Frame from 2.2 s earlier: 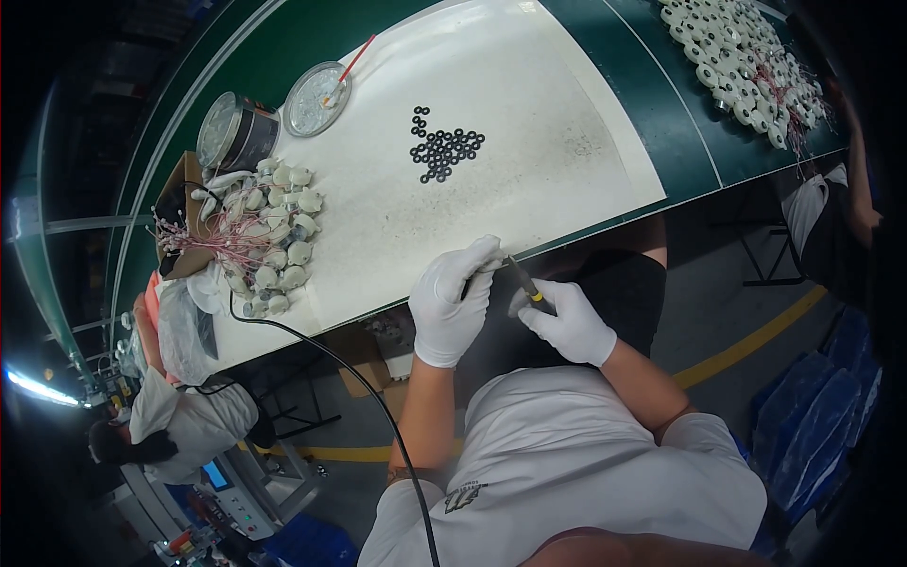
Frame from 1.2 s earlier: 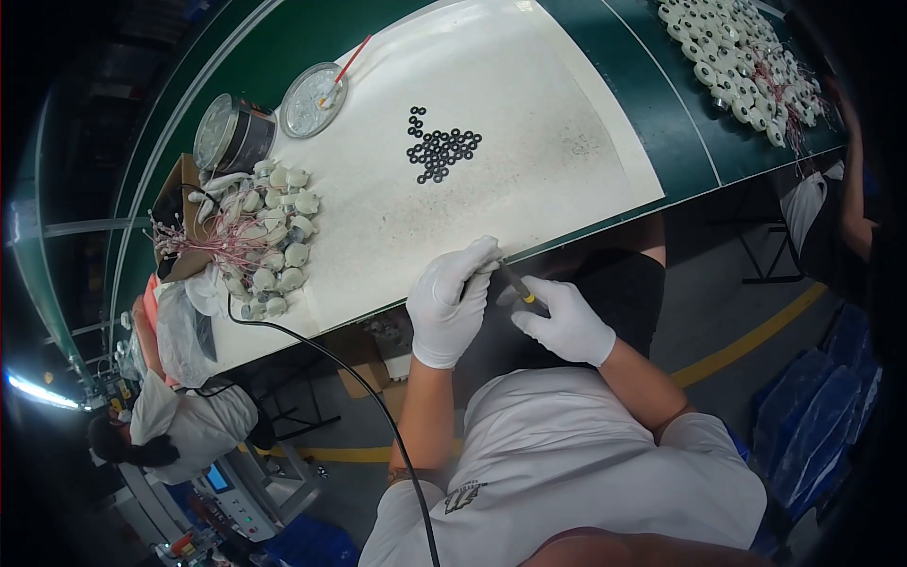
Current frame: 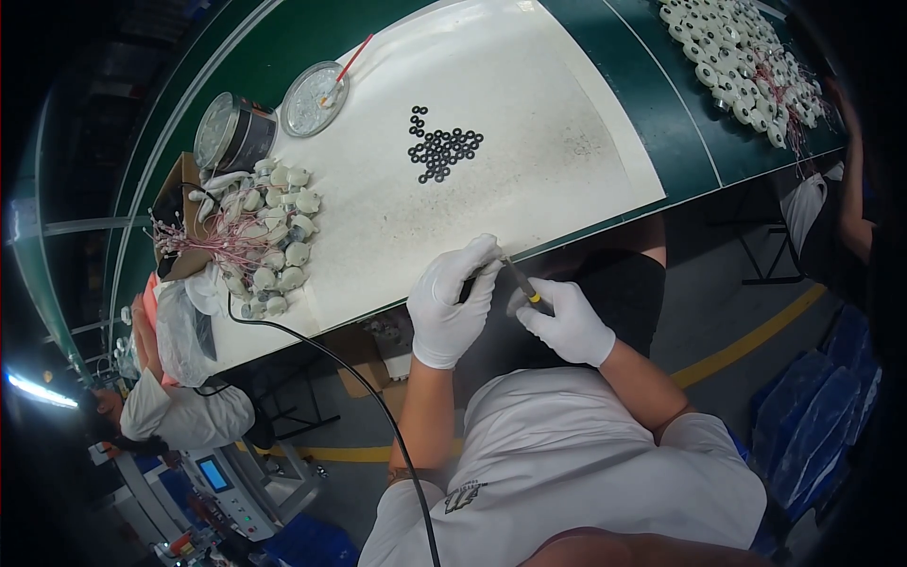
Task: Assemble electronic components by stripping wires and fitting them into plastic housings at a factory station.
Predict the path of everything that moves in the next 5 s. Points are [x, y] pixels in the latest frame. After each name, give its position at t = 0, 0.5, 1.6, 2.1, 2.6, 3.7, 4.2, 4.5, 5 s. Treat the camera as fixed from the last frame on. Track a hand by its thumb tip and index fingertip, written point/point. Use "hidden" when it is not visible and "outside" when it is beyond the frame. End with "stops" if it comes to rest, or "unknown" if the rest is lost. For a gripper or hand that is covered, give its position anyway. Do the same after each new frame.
left hand: [489, 261]/[485, 239] [490, 263]/[485, 238] [493, 268]/[487, 240] [492, 267]/[487, 239] [492, 266]/[486, 238] [497, 265]/[491, 255] stops

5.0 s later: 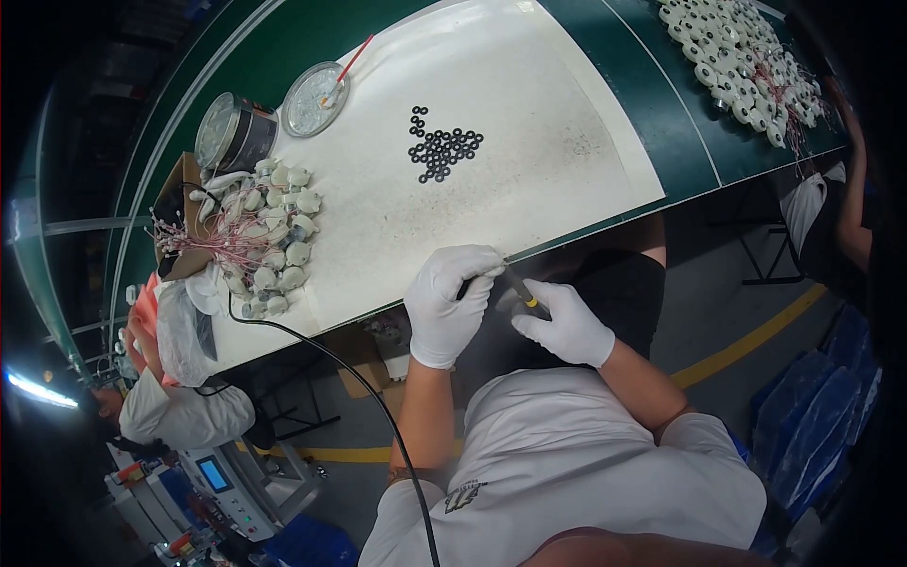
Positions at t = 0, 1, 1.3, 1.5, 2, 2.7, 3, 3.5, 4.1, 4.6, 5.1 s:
black and yellow cutting pliers: [531, 302] [534, 303] [536, 303] [536, 301] [535, 312] [625, 284] [651, 280] [597, 138] stops
left hand: [495, 269]/[490, 261] [496, 266]/[491, 259] [496, 268]/[490, 260] [496, 265]/[489, 256] [494, 259]/[488, 248] [555, 282]/[556, 224] [569, 326]/[586, 284] [511, 279]/[538, 267] [481, 260]/[489, 241] [473, 254]/[485, 239] [492, 257]/[482, 245]
right hand: [516, 323]/[508, 308] [517, 316]/[513, 319] [520, 316]/[515, 320] [521, 320]/[513, 314] [526, 337]/[502, 325] [614, 314]/[583, 300] [636, 303]/[610, 283] [614, 153]/[623, 128] [515, 340]/[514, 325] [511, 318]/[510, 311] [515, 364]/[504, 361]

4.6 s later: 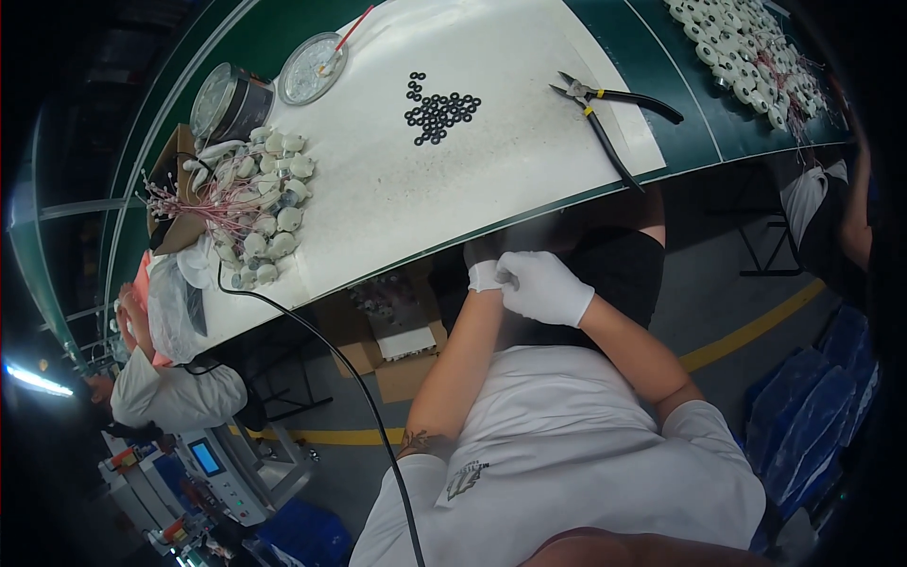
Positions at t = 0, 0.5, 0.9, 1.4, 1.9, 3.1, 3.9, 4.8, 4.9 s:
left hand: [471, 219]/[483, 204] [489, 224]/[480, 211] [509, 244]/[497, 217] [492, 244]/[474, 217] [489, 240]/[470, 217] [511, 241]/[513, 228] [611, 271]/[607, 267] [669, 318]/[658, 301] [668, 317]/[659, 303]
right hand: [507, 279]/[506, 271] [510, 326]/[499, 323] [498, 287]/[500, 270] [478, 307]/[477, 303] [476, 308]/[478, 300] [542, 270]/[530, 245] [619, 264]/[622, 235] [681, 234]/[664, 232] [682, 239]/[666, 237]

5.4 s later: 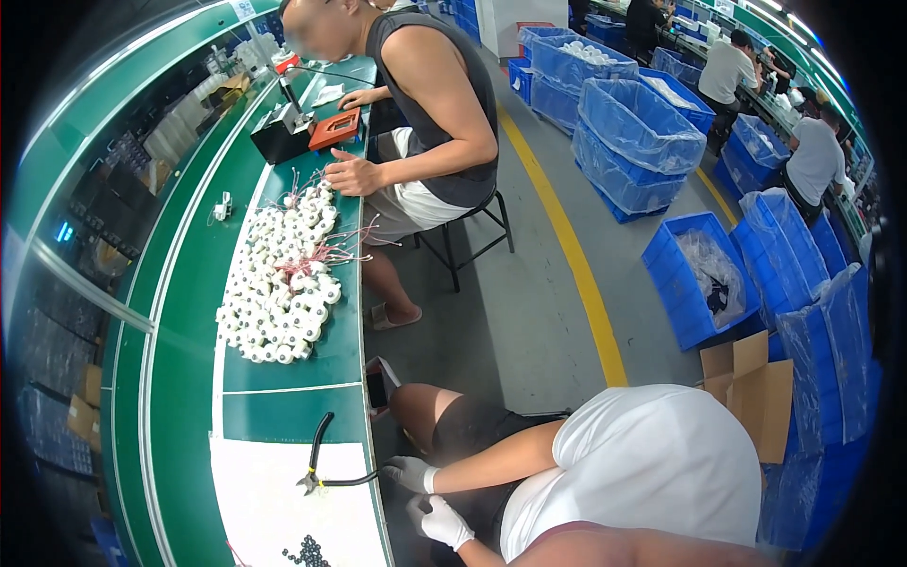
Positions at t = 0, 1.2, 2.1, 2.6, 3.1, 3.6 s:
left hand: [430, 495]/[421, 496] [417, 521]/[418, 519] outside/[393, 563] outside outside outside
right hand: [381, 469]/[384, 462] [386, 488]/[375, 493] [358, 541]/[366, 555] outside outside outside

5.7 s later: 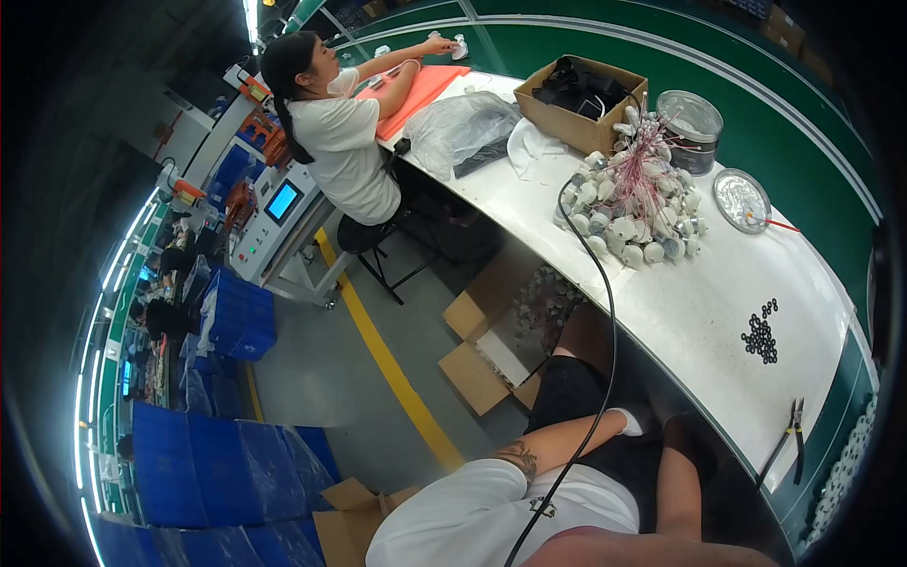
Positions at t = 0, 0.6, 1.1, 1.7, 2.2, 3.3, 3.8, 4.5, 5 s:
black and yellow cutting pliers: [792, 432] [792, 432] [792, 432] [792, 432] [792, 432] [791, 440] [791, 440] [804, 357] [658, 313]
left hand: [661, 427]/[659, 423] [653, 423]/[651, 419] [664, 421]/[663, 417] [667, 430]/[660, 430] [668, 431]/[663, 431] [692, 438]/[691, 428] [692, 431]/[693, 423] [685, 428]/[686, 419] [648, 359]/[655, 363]
right hand: [649, 382]/[657, 369] [648, 384]/[657, 373] [661, 378]/[670, 363] [664, 381]/[673, 364] [664, 383]/[675, 366] [803, 440]/[828, 421] [797, 435]/[823, 424] [810, 362]/[822, 346] [663, 300]/[668, 264]

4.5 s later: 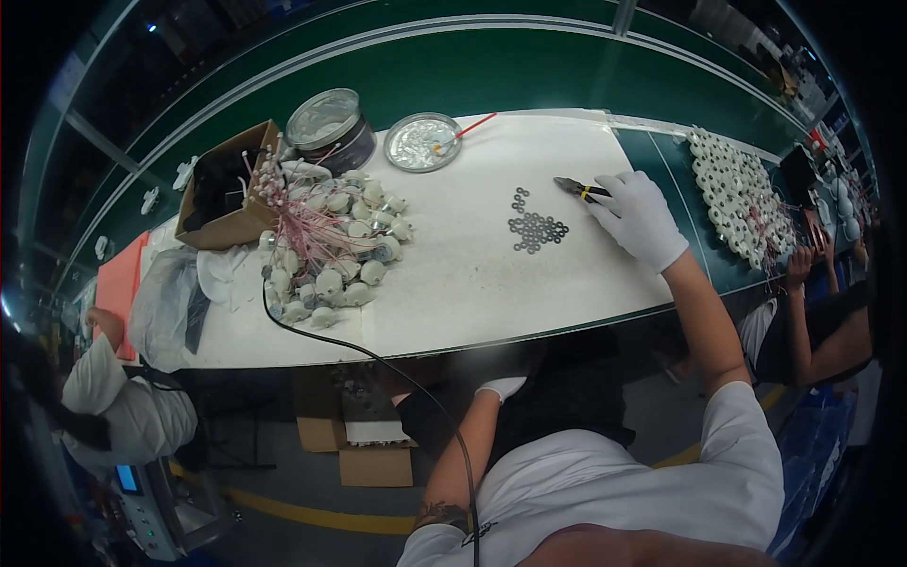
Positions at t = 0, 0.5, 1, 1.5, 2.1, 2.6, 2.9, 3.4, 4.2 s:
black and yellow cutting pliers: [590, 194] [416, 306] [214, 319] [231, 307] stops
pile of small black rings: [534, 227] [534, 227] [534, 227] [534, 227] [544, 242] stops
left hand: [538, 357]/[533, 346] [448, 345]/[457, 341] [459, 351]/[462, 345] [509, 359]/[512, 361] [568, 240]/[538, 197] [604, 265]/[571, 213] [606, 287]/[574, 235] [585, 275]/[553, 235] [457, 222]/[447, 193]
right hand: [600, 209]/[601, 184] [369, 354]/[335, 326] [188, 362]/[189, 347] [500, 168]/[484, 158] [611, 215]/[596, 177] [623, 260]/[622, 211] [640, 294]/[642, 246] [630, 331]/[627, 291] [602, 311]/[590, 304]

